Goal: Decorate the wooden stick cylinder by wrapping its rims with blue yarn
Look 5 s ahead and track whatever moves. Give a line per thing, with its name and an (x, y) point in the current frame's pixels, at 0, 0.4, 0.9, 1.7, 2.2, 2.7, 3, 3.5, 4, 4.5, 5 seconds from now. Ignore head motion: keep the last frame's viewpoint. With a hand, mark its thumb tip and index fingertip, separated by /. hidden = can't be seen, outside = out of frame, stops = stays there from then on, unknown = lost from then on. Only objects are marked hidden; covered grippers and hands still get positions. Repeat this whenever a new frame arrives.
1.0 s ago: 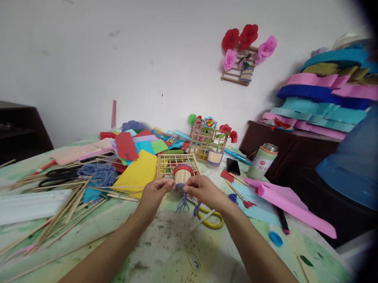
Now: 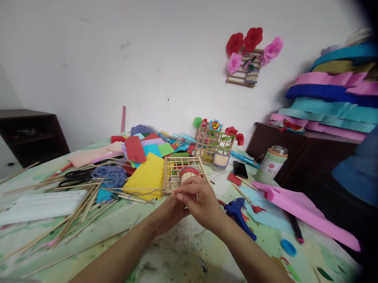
left hand: (177, 190)/(196, 186) (177, 192)/(197, 190) (177, 190)/(199, 194) (184, 187)/(197, 204) (183, 187)/(195, 207) (188, 191)/(189, 194) (183, 186)/(184, 184) (183, 191)/(185, 194) (163, 175)/(165, 182) (192, 210)/(193, 200) (184, 208)/(188, 210)
right hand: (180, 195)/(172, 193) (181, 194)/(175, 197) (182, 191)/(176, 192) (189, 190)/(187, 196) (186, 190)/(182, 193) (197, 179)/(195, 183) (187, 186)/(191, 186) (187, 187)/(190, 188) (188, 184)/(195, 190) (194, 184)/(194, 187) (193, 209)/(195, 206)

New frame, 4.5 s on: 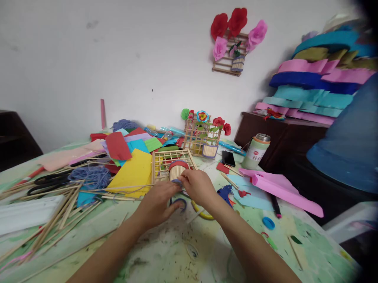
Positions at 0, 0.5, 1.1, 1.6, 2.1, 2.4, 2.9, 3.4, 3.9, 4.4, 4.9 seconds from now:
wooden stick cylinder with red band: (177, 171) (177, 171) (177, 171) (177, 171) (177, 171) (179, 170) (180, 174) (178, 180) (179, 182) (188, 173) (191, 166)
blue yarn strand: (179, 200) (179, 197) (180, 194) (177, 172) (179, 167) (179, 167) (179, 173) (178, 178) (179, 179) (187, 171) (185, 159)
left hand: (180, 202)/(182, 192) (173, 201)/(178, 202) (174, 198)/(179, 198) (171, 170)/(172, 174) (174, 165)/(171, 170) (175, 165)/(171, 169) (173, 171)/(169, 164) (170, 176)/(171, 170) (171, 177)/(171, 171) (178, 163)/(179, 159) (167, 156)/(172, 157)
right hand: (182, 177)/(183, 180) (183, 201)/(185, 198) (187, 193)/(180, 192) (188, 177)/(184, 181) (188, 168)/(189, 173) (187, 168)/(187, 172) (189, 169)/(190, 169) (189, 171)/(190, 173) (188, 173)/(189, 167) (200, 157)/(188, 160) (204, 149)/(196, 154)

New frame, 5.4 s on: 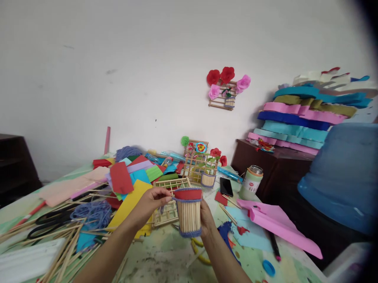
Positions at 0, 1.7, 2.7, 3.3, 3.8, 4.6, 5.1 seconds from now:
wooden stick cylinder with red band: (189, 213) (194, 206) (190, 208) (189, 209) (185, 214) (196, 211) (189, 224)
blue yarn strand: (182, 200) (188, 196) (183, 196) (186, 196) (184, 199) (190, 199) (186, 219)
left hand: (172, 197)/(170, 197) (175, 196)/(170, 207) (173, 194)/(174, 194) (178, 195)/(174, 195) (174, 198)/(179, 203) (182, 203)/(185, 200) (176, 210)/(177, 210)
right hand: (196, 190)/(184, 196) (206, 188)/(199, 189) (198, 189)/(191, 192) (192, 193)/(184, 198) (195, 191)/(184, 194) (198, 193)/(194, 197) (194, 199)/(194, 204)

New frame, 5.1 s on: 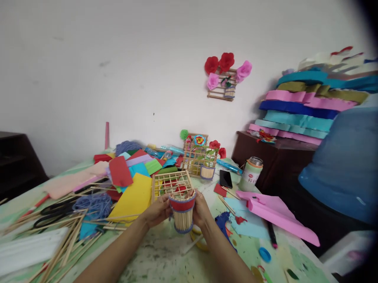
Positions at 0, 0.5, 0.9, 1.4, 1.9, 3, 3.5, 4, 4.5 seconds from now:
wooden stick cylinder with red band: (183, 214) (181, 216) (182, 210) (191, 217) (187, 206) (190, 209) (187, 208) (175, 199) (177, 203)
blue yarn strand: (182, 210) (181, 213) (181, 204) (190, 209) (187, 196) (189, 198) (186, 197) (176, 187) (178, 192)
left hand: (172, 201)/(173, 201) (172, 200)/(176, 201) (174, 195)/(177, 197) (178, 194)/(182, 197) (179, 193)/(179, 196) (181, 193)/(181, 198) (178, 192)/(179, 197) (170, 188)/(179, 185) (170, 190)/(176, 184)
right hand: (190, 190)/(190, 195) (188, 196)/(191, 200) (189, 191)/(188, 190) (197, 184)/(194, 189) (195, 185)/(191, 190) unknown

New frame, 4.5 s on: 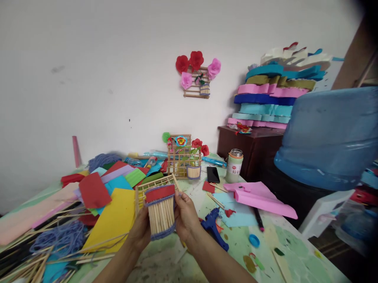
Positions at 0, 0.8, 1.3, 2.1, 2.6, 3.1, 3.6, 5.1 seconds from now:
wooden stick cylinder with red band: (161, 212) (172, 210) (172, 207) (173, 208) (166, 217) (163, 204) (178, 224) (172, 228)
blue yarn strand: (161, 200) (165, 200) (160, 197) (168, 201) (163, 210) (165, 216) (163, 220) (161, 209)
left hand: (152, 200)/(160, 191) (149, 202)/(151, 207) (137, 201)/(140, 202) (157, 206)/(160, 203) (158, 202)/(161, 202) (154, 197)/(156, 196) (165, 207)/(165, 207) (164, 208)/(162, 202)
right hand: (175, 191)/(174, 194) (172, 193)/(171, 191) (177, 188)/(179, 190) (180, 186)/(181, 187) (172, 193)/(173, 195) (172, 198)/(170, 196) (173, 196)/(173, 196) (170, 196)/(171, 200)

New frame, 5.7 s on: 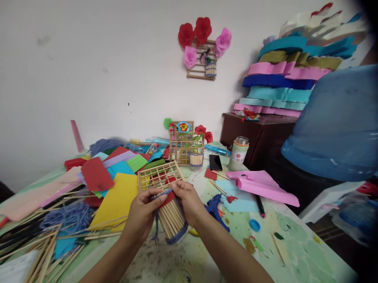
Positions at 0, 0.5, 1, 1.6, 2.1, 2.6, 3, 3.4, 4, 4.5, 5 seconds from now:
wooden stick cylinder with red band: (172, 217) (170, 214) (170, 210) (167, 212) (167, 213) (167, 208) (170, 215) (167, 214) (164, 211) (158, 196) (165, 213)
left hand: (166, 195)/(162, 191) (164, 195)/(161, 192) (167, 196)/(167, 189) (162, 193)/(164, 190) (163, 193)/(163, 191) (161, 194)/(163, 193) (163, 194)/(166, 192) (165, 191)/(166, 192) (162, 198)/(164, 196) (157, 202)/(159, 199) (158, 198)/(160, 197)

